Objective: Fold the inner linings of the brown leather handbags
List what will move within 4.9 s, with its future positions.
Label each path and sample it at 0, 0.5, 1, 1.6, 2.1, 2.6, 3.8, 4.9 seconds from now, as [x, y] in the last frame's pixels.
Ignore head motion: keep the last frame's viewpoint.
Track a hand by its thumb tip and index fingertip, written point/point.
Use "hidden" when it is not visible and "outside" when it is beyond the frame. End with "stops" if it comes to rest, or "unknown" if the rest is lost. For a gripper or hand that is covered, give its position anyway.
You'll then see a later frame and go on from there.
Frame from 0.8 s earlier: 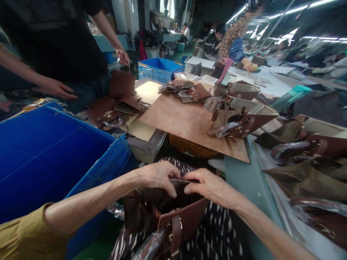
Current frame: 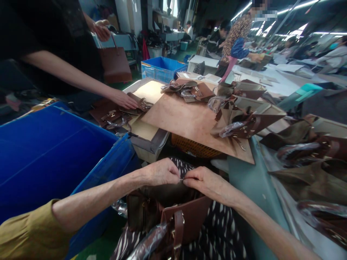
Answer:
brown leather handbag with olive lining: [168, 211] [164, 216] [166, 213] [165, 213] [164, 217] [162, 216] [160, 219] [175, 222]
left hand: [176, 182]/[175, 188] [176, 182]/[172, 189] [162, 180]/[161, 186] [160, 179]/[154, 187] [163, 178]/[157, 190] [150, 180]/[150, 187] [145, 186]/[143, 195] [185, 173]/[177, 185]
right hand: [185, 183]/[192, 192] [182, 184]/[183, 192] [182, 183]/[191, 192] [175, 180]/[189, 188] [168, 183]/[172, 192] [164, 181]/[172, 192] [154, 184]/[164, 193] [172, 191]/[169, 191]

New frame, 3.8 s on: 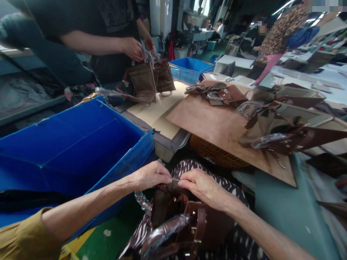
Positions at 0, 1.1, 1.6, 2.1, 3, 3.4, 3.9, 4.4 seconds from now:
brown leather handbag with olive lining: [185, 217] [207, 223] [238, 208] [201, 206] [198, 215] [197, 210] [199, 213] [196, 208]
left hand: [172, 181]/[168, 189] [220, 178]/[210, 188] [194, 183]/[190, 154] [164, 185]/[183, 180] [168, 185]/[190, 189] [167, 181]/[187, 185] [170, 188]/[191, 189] [179, 180]/[184, 183]
right hand: [181, 182]/[190, 192] [204, 192]/[198, 192] [273, 194]/[264, 182] [252, 208]/[243, 198] [231, 196]/[230, 202] [226, 183]/[225, 194] [224, 179]/[236, 193] [220, 177]/[225, 189]

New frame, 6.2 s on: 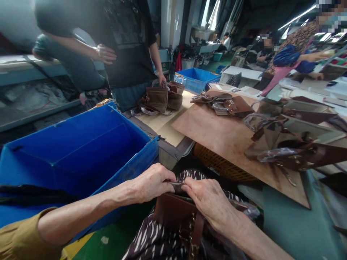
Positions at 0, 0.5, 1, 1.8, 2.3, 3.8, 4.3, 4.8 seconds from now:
brown leather handbag with olive lining: [187, 220] [182, 212] [177, 203] [190, 230] [188, 229] hidden hidden [182, 219]
left hand: [172, 188]/[172, 192] [175, 188]/[166, 194] [185, 193]/[181, 184] [175, 204]/[201, 196] [199, 196]/[205, 195] unknown

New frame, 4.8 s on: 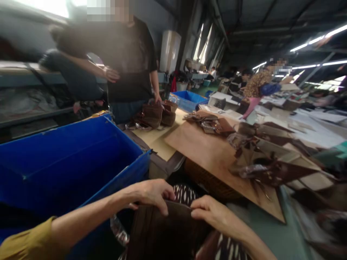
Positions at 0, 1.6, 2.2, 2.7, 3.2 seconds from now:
brown leather handbag with olive lining: [169, 235] hidden hidden [172, 224] [169, 239]
right hand: [192, 218]/[195, 227] [186, 213]/[180, 213] unknown

